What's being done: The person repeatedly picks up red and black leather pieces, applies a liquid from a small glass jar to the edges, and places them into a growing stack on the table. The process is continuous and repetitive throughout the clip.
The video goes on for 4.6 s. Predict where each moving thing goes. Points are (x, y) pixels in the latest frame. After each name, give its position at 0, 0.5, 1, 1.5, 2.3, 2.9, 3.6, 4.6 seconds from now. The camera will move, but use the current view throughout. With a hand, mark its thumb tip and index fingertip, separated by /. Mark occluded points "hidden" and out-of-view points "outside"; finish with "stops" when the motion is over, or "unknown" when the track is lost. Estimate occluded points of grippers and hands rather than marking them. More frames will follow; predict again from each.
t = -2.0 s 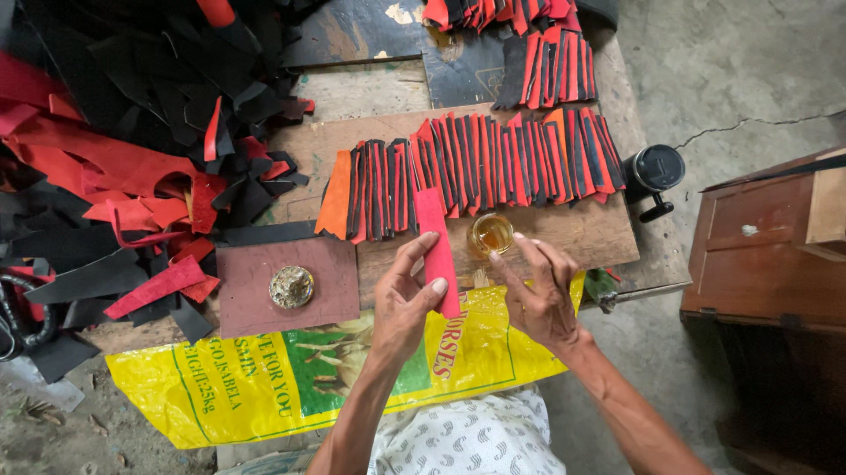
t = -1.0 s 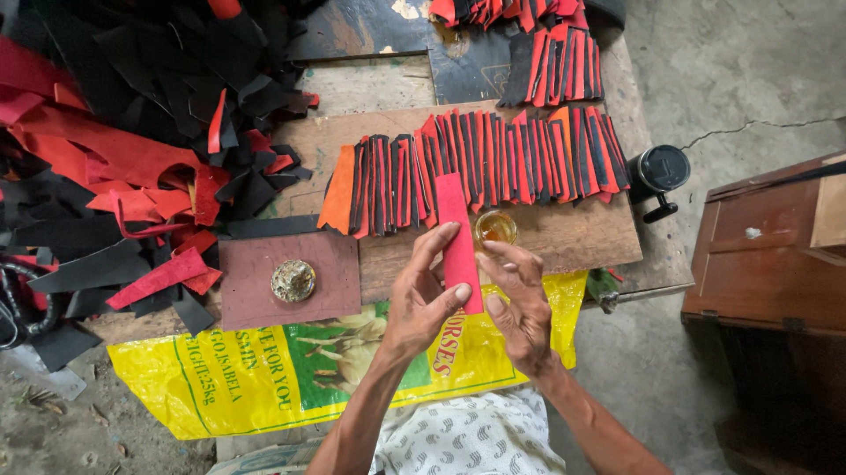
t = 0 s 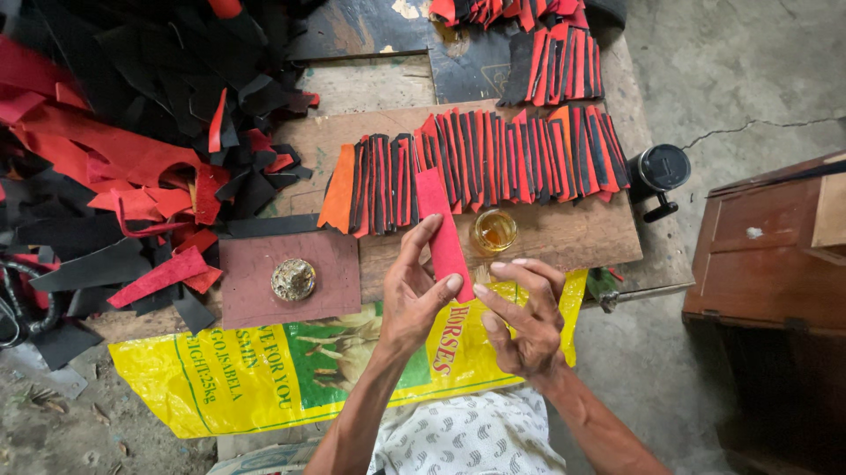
pinkish-red leather strip: (443, 235) (445, 261) (478, 292) (478, 281) (438, 176) (530, 69) (522, 72) (522, 72)
left hand: (462, 280)/(438, 218) (446, 274)/(442, 241) (473, 303)/(478, 243) (475, 292)/(473, 232) (432, 200)/(430, 165) (520, 87)/(528, 59) (458, 10)/(451, 14) (431, 11)/(418, 27)
right hand: (488, 313)/(482, 290) (512, 294)/(498, 266) (497, 263)/(504, 216) (501, 275)/(499, 237) (598, 257)/(609, 228) (566, 210)/(590, 171) (562, 203)/(584, 167) (566, 210)/(569, 181)

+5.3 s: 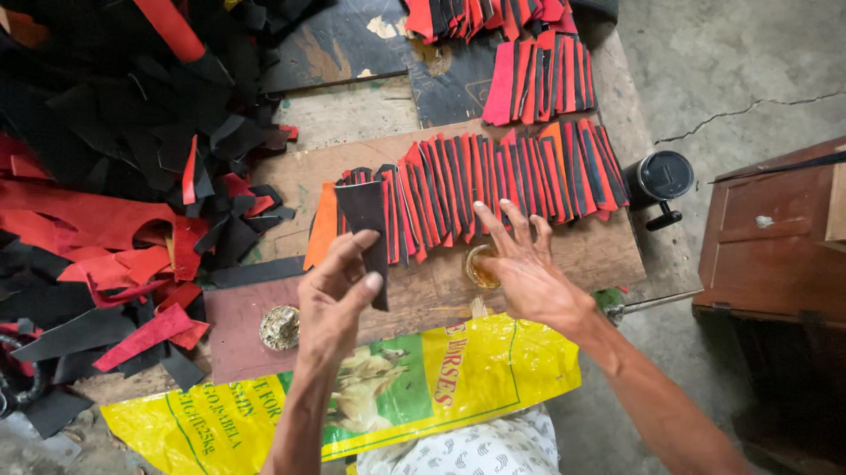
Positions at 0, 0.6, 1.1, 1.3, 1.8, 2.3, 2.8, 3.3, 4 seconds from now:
tapered black leather strip: (366, 237) (420, 270) (443, 290) (463, 297) (470, 294) (461, 280) (448, 260) (437, 237) (429, 232)
left hand: (380, 281)/(374, 239) (427, 303)/(424, 267) (441, 313)/(444, 255) (461, 320)/(463, 257) (469, 321)/(469, 256) (464, 307)/(458, 242) (453, 286)/(437, 225) (461, 283)/(439, 217) (456, 280)/(426, 209)
right hand: (512, 287)/(480, 271) (521, 291)/(492, 279) (514, 279)/(501, 277) (493, 271)/(492, 237) (493, 269)/(491, 235) (498, 282)/(482, 261) (498, 293)/(471, 282) (500, 293)/(471, 277) (498, 289)/(469, 284)

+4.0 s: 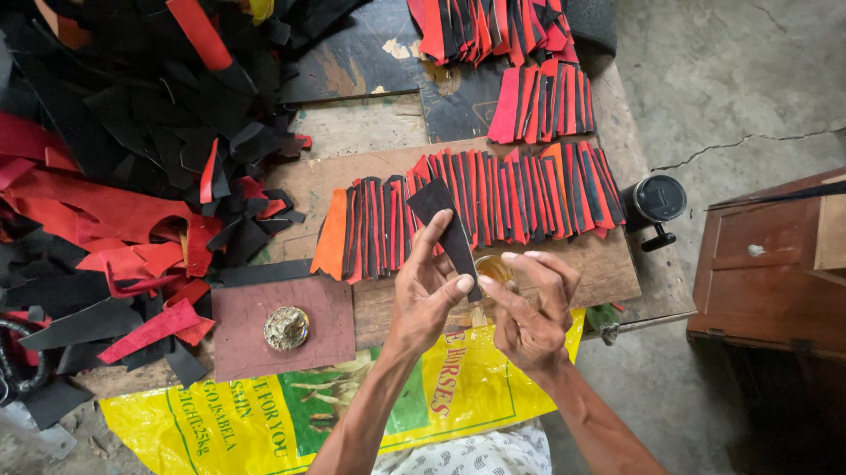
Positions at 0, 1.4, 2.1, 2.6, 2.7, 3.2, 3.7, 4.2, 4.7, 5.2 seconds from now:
tapered black leather strip: (447, 235) (494, 287) (453, 177) (511, 90) (511, 90) (502, 99) stops
pointed red leather strip: (431, 29) (431, 29) (431, 29) (431, 29) (431, 29) (440, 33) (424, 30) (381, 27) (365, 191) (401, 257)
left hand: (473, 280)/(445, 213) (485, 342)/(496, 267) (472, 217)/(449, 163) (508, 108)/(515, 72) (509, 107)/(514, 74) (454, 46)/(440, 31) (430, 42)/(434, 43) (384, 25)/(379, 23) (351, 154)/(333, 134) (410, 245)/(405, 213)
right hand: (512, 291)/(485, 284) (531, 252)/(523, 210) (521, 282)/(502, 252) (530, 273)/(525, 243) (528, 283)/(518, 256) (529, 303)/(508, 278) (530, 294)/(512, 273) (495, 294)/(501, 225) (514, 307)/(498, 271) (534, 301)/(514, 288)

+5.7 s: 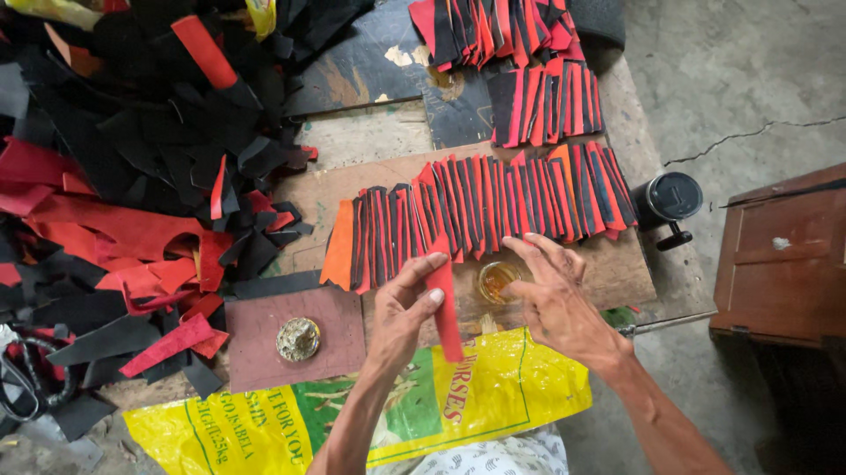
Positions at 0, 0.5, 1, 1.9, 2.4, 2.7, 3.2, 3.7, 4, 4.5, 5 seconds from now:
pointed red leather strip: (443, 297) (468, 315) (471, 319) (472, 320) (471, 311) (472, 296) (468, 289) (471, 296) (467, 285) (466, 288) (433, 257)
left hand: (440, 297)/(441, 261) (467, 308)/(466, 253) (475, 309)/(470, 252) (476, 312)/(473, 253) (472, 303)/(464, 244) (471, 293)/(462, 250) (475, 294)/(459, 237) (476, 306)/(467, 246) (469, 293)/(457, 237) (470, 296)/(457, 238) (444, 275)/(426, 234)
right hand: (532, 309)/(510, 295) (497, 282)/(494, 249) (491, 280)/(485, 249) (494, 283)/(488, 250) (504, 303)/(492, 280) (496, 295)/(490, 253) (498, 306)/(483, 278) (490, 305)/(485, 254) (492, 312)/(485, 287) (499, 316)/(491, 282) (509, 303)/(491, 286)

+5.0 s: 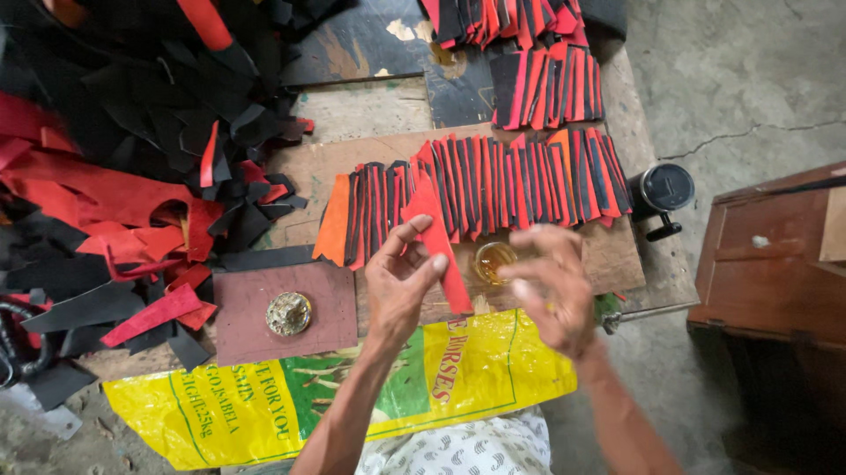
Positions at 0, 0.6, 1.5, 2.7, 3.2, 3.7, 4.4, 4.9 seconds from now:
pointed red leather strip: (435, 241) (428, 245) (457, 243) (449, 239) (443, 232) stops
left hand: (446, 259)/(429, 218) (442, 270)/(433, 229) (471, 310)/(458, 228) (465, 309)/(446, 219) (463, 301)/(438, 214) (463, 298)/(434, 213) (462, 292)/(426, 208) (464, 296)/(434, 210)
right hand: (511, 290)/(494, 271) (535, 285)/(510, 274) (487, 295)/(482, 267) (507, 289)/(486, 280) (501, 304)/(479, 290) (508, 310)/(486, 301) (489, 325)/(473, 282) (490, 322)/(472, 275)

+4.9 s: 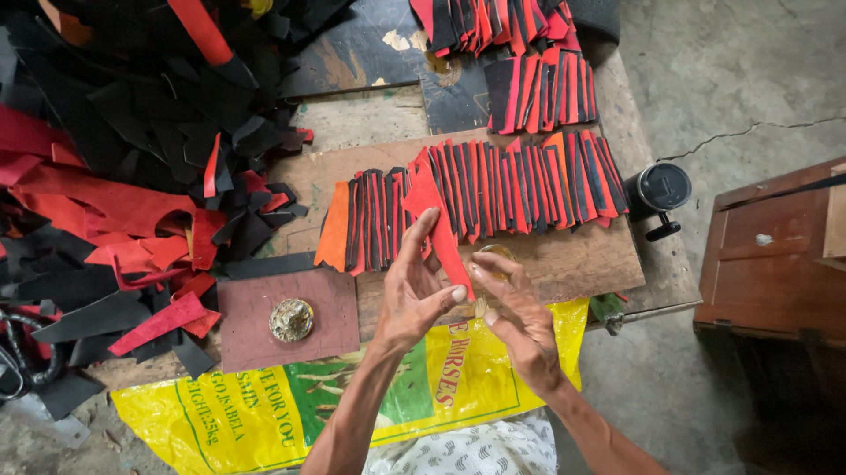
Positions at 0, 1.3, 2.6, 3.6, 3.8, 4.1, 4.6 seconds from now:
pointed red leather strip: (438, 227) (479, 292) (512, 88) stops
long black leather strip: (442, 25) (442, 25) (442, 25) (456, 20) (458, 18) (450, 23) (427, 25)
left hand: (462, 293)/(432, 211) (478, 318)/(478, 248) (507, 115)/(502, 83) (463, 43)/(441, 39) (459, 39)/(442, 41) (445, 35)/(437, 40) (425, 31)/(416, 26)
right hand: (489, 319)/(471, 273) (513, 276)/(506, 217) (564, 243)/(563, 212) (558, 244)/(556, 215) (556, 243)/(554, 214) (554, 244)/(551, 215) (550, 254)/(532, 233)

